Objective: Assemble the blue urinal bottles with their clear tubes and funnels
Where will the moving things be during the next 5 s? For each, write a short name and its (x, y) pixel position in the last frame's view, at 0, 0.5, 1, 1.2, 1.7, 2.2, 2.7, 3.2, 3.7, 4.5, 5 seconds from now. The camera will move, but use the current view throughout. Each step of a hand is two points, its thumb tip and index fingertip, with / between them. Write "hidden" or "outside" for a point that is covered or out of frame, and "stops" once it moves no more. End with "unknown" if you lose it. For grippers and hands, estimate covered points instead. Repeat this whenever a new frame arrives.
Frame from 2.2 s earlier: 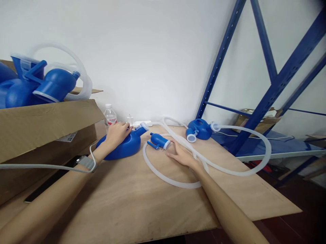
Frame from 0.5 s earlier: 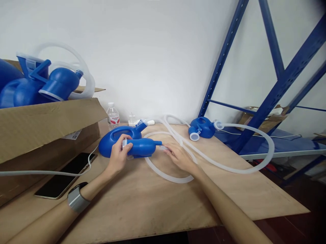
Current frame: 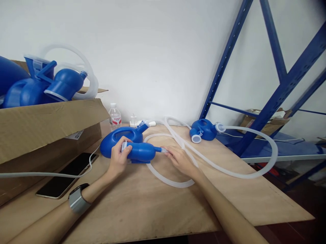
blue funnel with handle: (141, 152) (143, 156) (146, 153) (142, 148) (141, 147) (142, 148) (142, 148) (143, 150) (145, 152) (148, 152) (150, 153)
clear corrugated tube: (184, 184) (182, 186) (182, 185) (184, 184) (183, 183) (182, 183) (182, 183) (183, 183) (183, 183) (191, 151) (192, 154)
left hand: (130, 144)/(131, 146) (131, 153)/(133, 149) (142, 155)/(137, 147) (137, 145)/(133, 143) (135, 144)/(131, 143) (136, 145)/(132, 144) (137, 145)/(133, 145) (139, 148)/(135, 146) (140, 151)/(137, 148) (143, 158)/(139, 147) (145, 160)/(143, 149)
right hand: (165, 152)/(159, 149) (164, 154)/(163, 160) (164, 149)/(160, 154) (165, 151)/(163, 139) (184, 133)/(173, 139) (180, 136)/(175, 138) (180, 136)/(180, 144) (176, 137)/(180, 151) (163, 145)/(167, 156) (164, 147)/(174, 156) (171, 138)/(171, 159)

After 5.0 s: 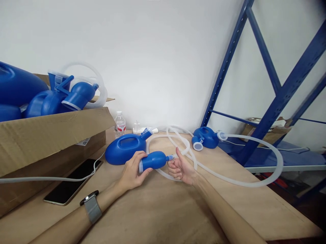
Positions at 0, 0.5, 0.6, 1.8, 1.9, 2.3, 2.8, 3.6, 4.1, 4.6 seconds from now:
clear corrugated tube: (195, 162) (195, 163) (195, 163) (195, 164) (196, 163) (196, 163) (198, 165) (203, 169) stops
left hand: (149, 167)/(147, 156) (150, 167)/(147, 156) (150, 167)/(147, 156) (148, 167)/(147, 156) (148, 168)/(146, 156) (147, 170)/(147, 158) (144, 167)/(153, 158) (141, 165)/(155, 160) (142, 167)/(154, 160) (141, 163)/(152, 155)
right hand: (174, 146)/(175, 166) (172, 148)/(177, 167) (170, 149)/(176, 167) (171, 157)/(177, 171) (171, 157)/(177, 172) (168, 159)/(177, 174) (165, 160)/(174, 175) (165, 156)/(173, 171) (163, 160)/(174, 171) (168, 154)/(165, 160)

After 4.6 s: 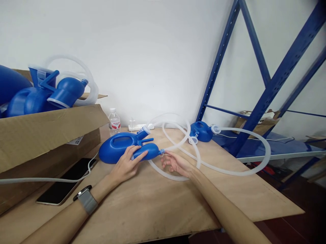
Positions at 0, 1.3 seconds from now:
left hand: (137, 159)/(148, 150) (143, 156)/(141, 143)
right hand: (164, 149)/(161, 155) (159, 156)/(156, 153)

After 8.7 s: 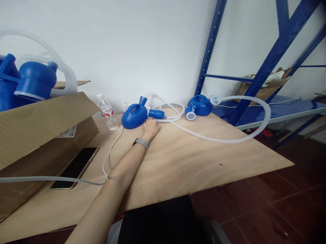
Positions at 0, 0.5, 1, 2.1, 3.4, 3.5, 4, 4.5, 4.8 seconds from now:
blue funnel with handle: (191, 113) (191, 113) (191, 113) (187, 117) (199, 143) (179, 134) (144, 135) stops
clear corrugated tube: (239, 140) (239, 140) (239, 140) (239, 140) (187, 167) (188, 154) (150, 169) (148, 169) (146, 172)
translucent round lid: hidden hidden hidden hidden (212, 159) (188, 146) (154, 141) stops
white plastic ring: (191, 116) (191, 116) (191, 116) (186, 120) (210, 157) (187, 144) (154, 140) stops
left hand: (157, 124)/(155, 124) (157, 123)/(155, 125) (159, 123)/(155, 124) (155, 116)/(150, 118) (157, 123)/(158, 117) (155, 121)/(156, 118) (135, 127)/(130, 123) (139, 133)/(133, 126) (141, 134)/(136, 129)

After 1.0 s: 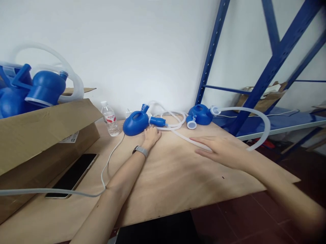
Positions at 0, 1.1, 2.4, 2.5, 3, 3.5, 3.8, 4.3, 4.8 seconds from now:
blue funnel with handle: (192, 122) (188, 126) (201, 153) (180, 144) (144, 143) (145, 143) (145, 144) (126, 132) (139, 138)
clear corrugated tube: (253, 147) (253, 147) (189, 179) (190, 166) (150, 180) (148, 180) (146, 183) (146, 184) (149, 190)
translucent round lid: hidden hidden (214, 171) (190, 156) (155, 149) (156, 150) (157, 149) (168, 136) hidden
white plastic ring: (192, 125) (186, 129) (212, 169) (189, 155) (154, 149) (155, 150) (156, 149) (138, 131) (152, 139)
left hand: (159, 131)/(156, 132) (156, 124)/(151, 125) (158, 131)/(159, 125) (156, 129)/(157, 126) (137, 135)/(131, 130) (140, 141)/(135, 133) (142, 142)/(137, 136) (124, 132)/(119, 130) (135, 137)/(132, 134)

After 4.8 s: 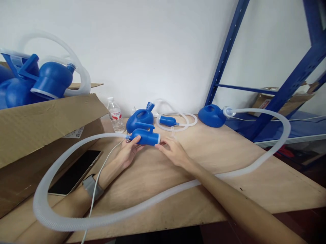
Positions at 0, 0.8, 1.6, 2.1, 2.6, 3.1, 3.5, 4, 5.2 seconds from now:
blue urinal bottle: (212, 116) (212, 116) (212, 116) (208, 118) (207, 121) (210, 121) (209, 121) (211, 123) (209, 126)
blue funnel with handle: (145, 138) (144, 138) (143, 139) (143, 140) (144, 140) (144, 140) (144, 140) (144, 141) (159, 141)
clear corrugated tube: (155, 199) (160, 191) (166, 202) (171, 219) (169, 238) outside outside (160, 239) outside
white plastic ring: (159, 140) (160, 140) (159, 149) stops
left hand: (141, 136)/(138, 132) (136, 132)/(137, 132) (139, 135)/(137, 134) (139, 135)/(137, 134) (139, 135)/(138, 134) (139, 135)/(138, 134) (140, 135)/(137, 135) (140, 136)/(138, 134) (144, 142)/(144, 147)
right hand: (157, 144)/(158, 146) (159, 143)/(157, 148) (206, 113)/(216, 102) (216, 117)/(228, 109) (212, 111)/(221, 114) (219, 113)/(222, 113) (220, 111)/(223, 111) (223, 106)/(228, 107) (216, 127)/(221, 119)

